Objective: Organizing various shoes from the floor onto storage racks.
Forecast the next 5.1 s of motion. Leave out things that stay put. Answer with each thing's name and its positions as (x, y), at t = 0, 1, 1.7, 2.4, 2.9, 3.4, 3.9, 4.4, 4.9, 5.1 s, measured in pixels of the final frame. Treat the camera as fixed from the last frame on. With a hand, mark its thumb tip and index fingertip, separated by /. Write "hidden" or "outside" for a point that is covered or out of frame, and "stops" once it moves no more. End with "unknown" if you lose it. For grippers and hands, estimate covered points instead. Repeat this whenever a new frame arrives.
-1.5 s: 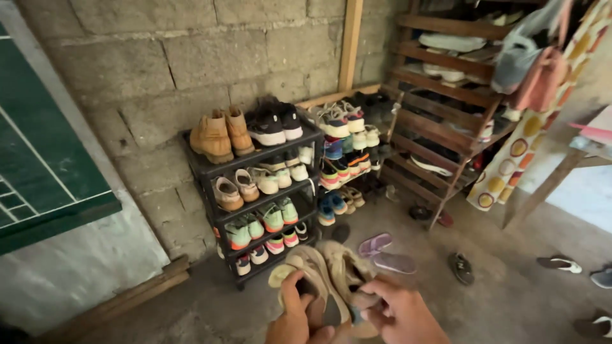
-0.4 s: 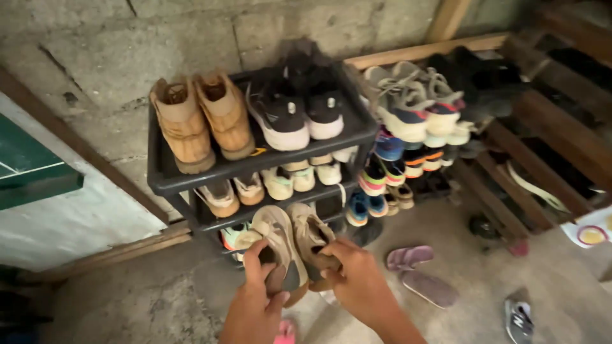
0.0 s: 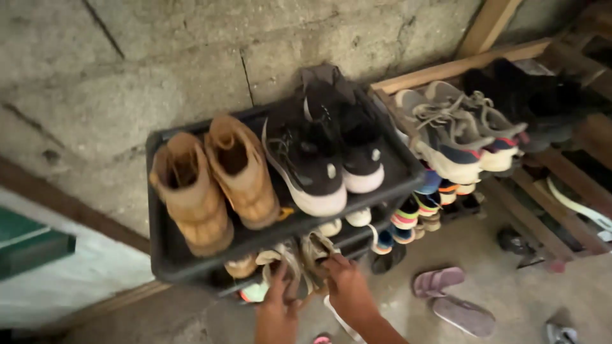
left hand: (294, 296)/(282, 253) (278, 240)/(274, 234) (302, 255)/(291, 237) outside unknown
right hand: (331, 277)/(323, 261) (304, 235)/(303, 227) (315, 240)/(315, 239) outside unknown

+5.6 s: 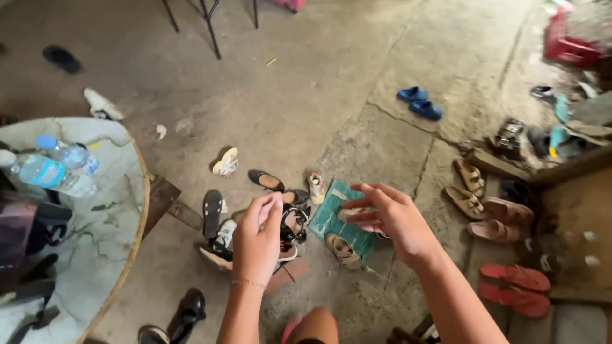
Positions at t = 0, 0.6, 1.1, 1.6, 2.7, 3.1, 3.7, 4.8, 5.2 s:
small white sneaker with red heel: (317, 187) (317, 187) (317, 187) (317, 187) (317, 187) (317, 187) (315, 187) (320, 177) (344, 172)
small white sneaker with red heel: (226, 161) (226, 161) (226, 161) (226, 161) (226, 161) (226, 161) (224, 156) (299, 173) (306, 176)
left hand: (279, 202)/(278, 196) (247, 89)/(247, 93) (227, 97)/(224, 102) (299, 91)/(294, 104) (296, 134)/(296, 141) (286, 166)/(289, 171) (304, 167)/(309, 176) (316, 159)/(304, 174) (331, 145)/(316, 154)
right hand: (369, 185)/(351, 185) (291, 56)/(283, 71) (235, 29)/(232, 49) (282, 32)/(279, 53) (251, 118)/(254, 125) (236, 159)/(234, 162) (216, 157)/(219, 174) (303, 157)/(300, 162) (310, 155)/(304, 161)

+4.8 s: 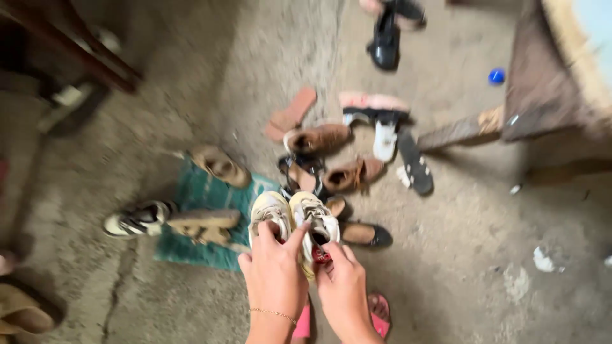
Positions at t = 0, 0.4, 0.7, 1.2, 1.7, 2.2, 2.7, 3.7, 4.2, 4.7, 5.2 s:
small white sneaker with red heel: (271, 222) hidden hidden hidden hidden hidden hidden hidden hidden hidden outside
small white sneaker with red heel: (316, 226) outside hidden hidden hidden hidden hidden hidden hidden hidden outside
left hand: (291, 263)/(305, 218) (213, 163)/outside unknown
right hand: (319, 263)/(320, 250) (316, 114)/(335, 68) unknown

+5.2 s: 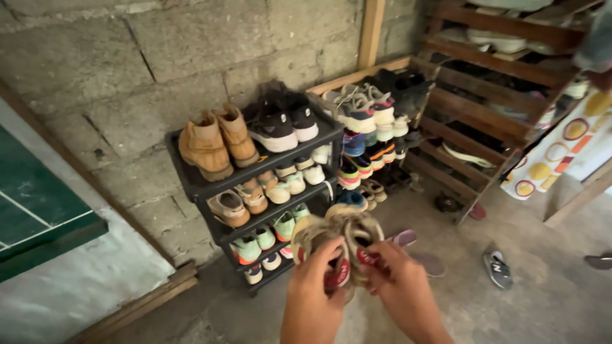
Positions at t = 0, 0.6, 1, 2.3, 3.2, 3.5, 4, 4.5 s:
small white sneaker with red heel: (319, 250) (325, 220) (328, 210) hidden hidden hidden hidden (232, 186)
small white sneaker with red heel: (358, 239) (346, 224) (346, 202) hidden hidden hidden hidden hidden
left hand: (341, 292)/(339, 240) (331, 257)/(324, 226) (340, 245)/(327, 225) (249, 220)/(240, 204) (245, 223)/(245, 221) (240, 217)/(238, 213) (236, 217)/(224, 205) (317, 190)/(307, 173)
right hand: (365, 268)/(365, 254) (352, 242)/(354, 236) (354, 218)/(356, 211) (270, 217)/(271, 214) (261, 219)/(262, 216) (249, 209)/(250, 209) (254, 203)/(256, 199) (353, 179)/(349, 181)

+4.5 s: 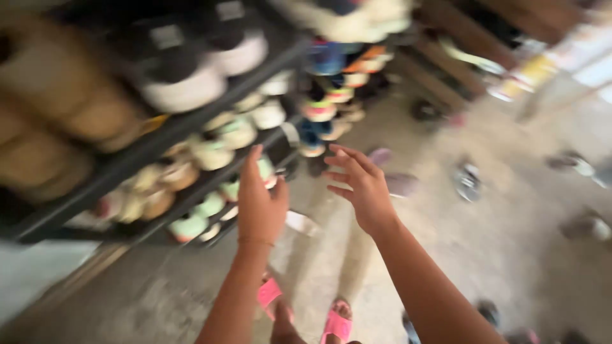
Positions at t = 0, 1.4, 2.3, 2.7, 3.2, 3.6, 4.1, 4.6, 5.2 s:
left hand: (279, 178)/(258, 146) outside unknown
right hand: (343, 156)/(333, 150) outside unknown

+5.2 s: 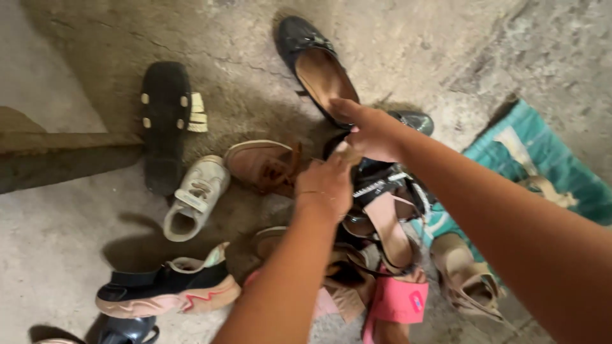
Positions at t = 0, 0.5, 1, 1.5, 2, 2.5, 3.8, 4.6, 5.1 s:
black pump with tan insole: (368, 141) (338, 161) (224, 157) outside hidden hidden hidden hidden hidden
black pump with tan insole: (318, 72) (349, 85) (369, 128) (274, 193) hidden hidden hidden hidden hidden
left hand: (346, 174)/(344, 158) (349, 194)/(346, 186) (271, 231)/(247, 205) unknown
right hand: (348, 142)/(334, 101) (371, 130)/(377, 125) (375, 199)/(396, 184) outside unknown

